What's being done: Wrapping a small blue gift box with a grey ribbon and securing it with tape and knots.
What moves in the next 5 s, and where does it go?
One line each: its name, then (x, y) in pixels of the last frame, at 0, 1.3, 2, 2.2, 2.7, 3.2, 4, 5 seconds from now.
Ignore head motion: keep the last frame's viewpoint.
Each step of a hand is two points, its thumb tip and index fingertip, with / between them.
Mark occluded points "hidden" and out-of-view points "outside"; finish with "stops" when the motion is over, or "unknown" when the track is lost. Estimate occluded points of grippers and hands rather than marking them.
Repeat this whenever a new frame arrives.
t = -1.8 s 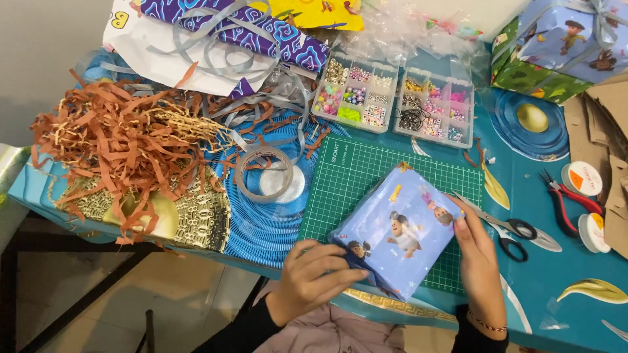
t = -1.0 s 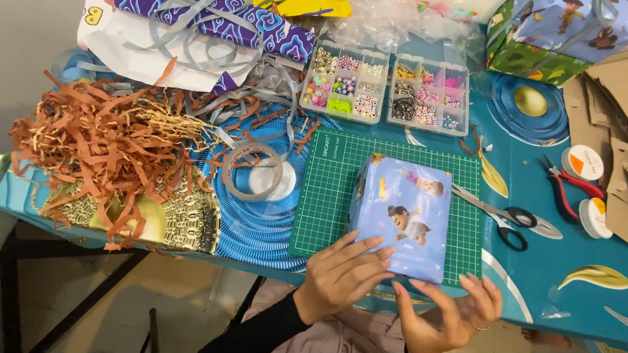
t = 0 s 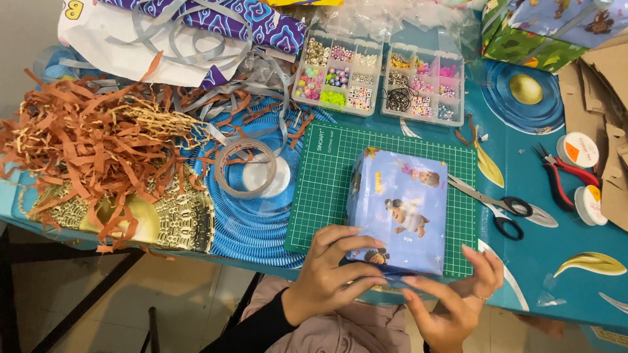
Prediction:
left hand: (385, 280)/(379, 275) (385, 276)/(384, 267) (389, 276)/(387, 273) (390, 280)/(387, 274) (392, 291)/(390, 283) (390, 293)/(390, 295) (387, 295)/(383, 290) (387, 291)/(385, 281)
right hand: (407, 285)/(410, 282) (406, 282)/(407, 280) (408, 288)/(416, 276) (408, 284)/(411, 279) (402, 293)/(404, 290) (399, 297)/(403, 294) (408, 293)/(407, 291) (400, 294)/(402, 289)

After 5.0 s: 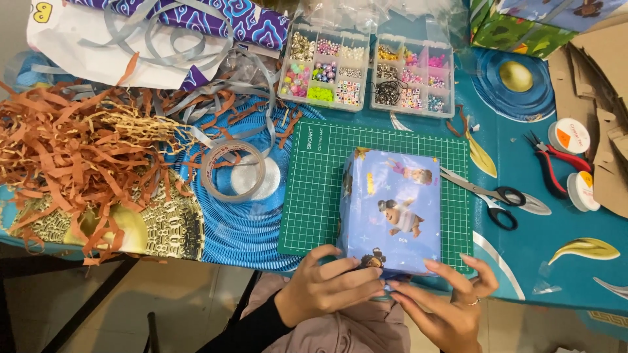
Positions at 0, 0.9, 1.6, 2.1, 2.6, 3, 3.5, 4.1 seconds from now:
left hand: (383, 289)/(380, 279) (384, 288)/(382, 273) (387, 277)/(385, 268) (379, 272)/(385, 264) (379, 271)/(384, 265) (378, 270)/(383, 264) (377, 267)/(382, 263) (268, 195)/(255, 180)
right hand: (396, 291)/(398, 286) (396, 286)/(399, 282) (394, 272)/(397, 272) (392, 269)/(435, 270) (409, 287)/(435, 259) (405, 271)/(433, 260) (430, 268)/(431, 264) (419, 272)/(422, 259)

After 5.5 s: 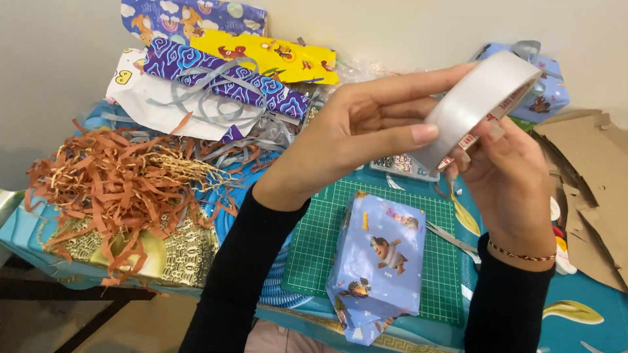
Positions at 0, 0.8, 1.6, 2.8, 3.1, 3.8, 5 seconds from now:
roll of clear tape: (479, 113) (509, 117) (499, 115) (519, 143) (524, 148) (526, 139) (519, 142)
left hand: (434, 140)/(466, 75) (466, 155)/(481, 153) (467, 157)/(472, 149) (486, 145)/(473, 156) (495, 178)/(482, 165) (480, 135)/(473, 141) (488, 158)/(486, 153)
right hand: (486, 131)/(464, 130) (484, 138)/(464, 129) (493, 118)/(465, 94) (517, 108)/(493, 128) (518, 111)/(489, 132) (535, 112)/(514, 124) (505, 122)/(507, 124)

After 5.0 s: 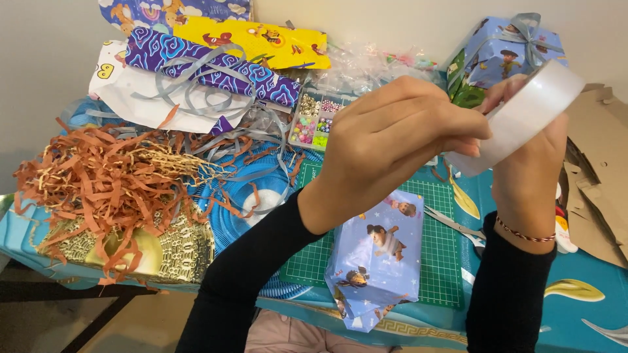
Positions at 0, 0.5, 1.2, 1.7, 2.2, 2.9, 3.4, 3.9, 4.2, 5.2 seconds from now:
roll of clear tape: (517, 118) (524, 112) (515, 113) (516, 107) (537, 119) (519, 110) (526, 107) (561, 116) (515, 123) (517, 105)
left hand: (482, 136)/(480, 130) (481, 129)/(486, 135) (481, 139)/(475, 128) (478, 131)/(494, 115) (500, 176)/(520, 133) (490, 148)/(500, 149) (478, 139)/(480, 142) (505, 172)/(523, 135) (503, 168)/(512, 158) (481, 142)/(479, 144)
right hand: (502, 98)/(505, 100) (510, 96)/(510, 102) (505, 102)/(496, 103) (524, 82)/(517, 119) (510, 97)/(508, 114) (503, 94)/(496, 96) (550, 81)/(522, 103) (578, 85)/(526, 109) (507, 101)/(487, 107) (522, 83)/(509, 96)

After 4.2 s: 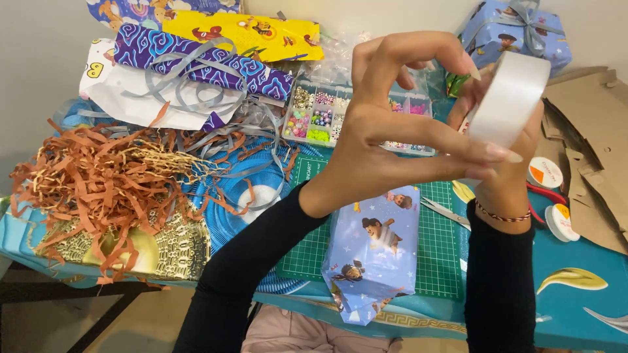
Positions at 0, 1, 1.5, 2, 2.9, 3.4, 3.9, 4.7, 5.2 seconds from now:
roll of clear tape: (505, 110) (508, 90) (503, 98) (505, 93) (590, 99) (553, 119) (537, 116) (519, 88) (520, 75)
left hand: (490, 158)/(498, 147) (467, 131)/(466, 133) (478, 145)/(486, 109) (466, 139)/(469, 136) (471, 134)/(484, 138) (478, 143)/(470, 178) (451, 138)/(441, 156) (449, 129)/(452, 148) (476, 140)/(492, 143)
right hand: (499, 87)/(479, 94) (515, 67)/(502, 82) (500, 90)/(493, 73) (510, 74)/(500, 54) (619, 63)/(583, 73) (612, 100)/(585, 83) (605, 101)/(576, 97) (529, 80)/(510, 104) (487, 77)/(484, 90)

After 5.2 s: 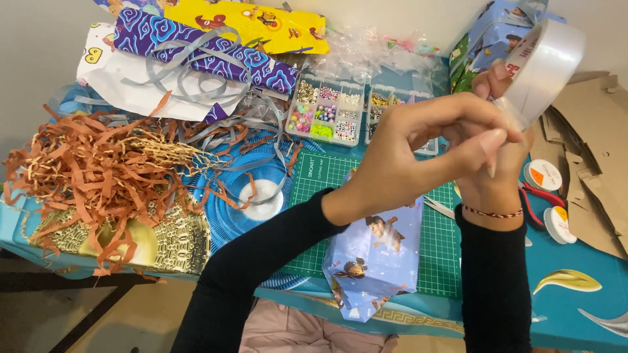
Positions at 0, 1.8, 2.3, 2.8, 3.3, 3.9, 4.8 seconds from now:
roll of clear tape: (539, 75) (492, 92) (462, 99) (401, 119) (398, 153) (377, 151) (380, 179)
black-handled scissors: (443, 209) (443, 209) (443, 209) (443, 209) (443, 209) (475, 224) (461, 197)
left hand: (496, 138)/(511, 142) (449, 171)/(499, 162) (435, 153)/(486, 146) (434, 51)/(421, 65) (444, 70)/(414, 103) (434, 101)/(440, 76) (438, 139)/(407, 134)
right hand: (501, 76)/(497, 89) (438, 71)/(420, 110) (437, 91)/(435, 116) (392, 116)/(384, 172) (490, 219)/(497, 221) (498, 252)/(506, 240) (528, 274)/(568, 222)

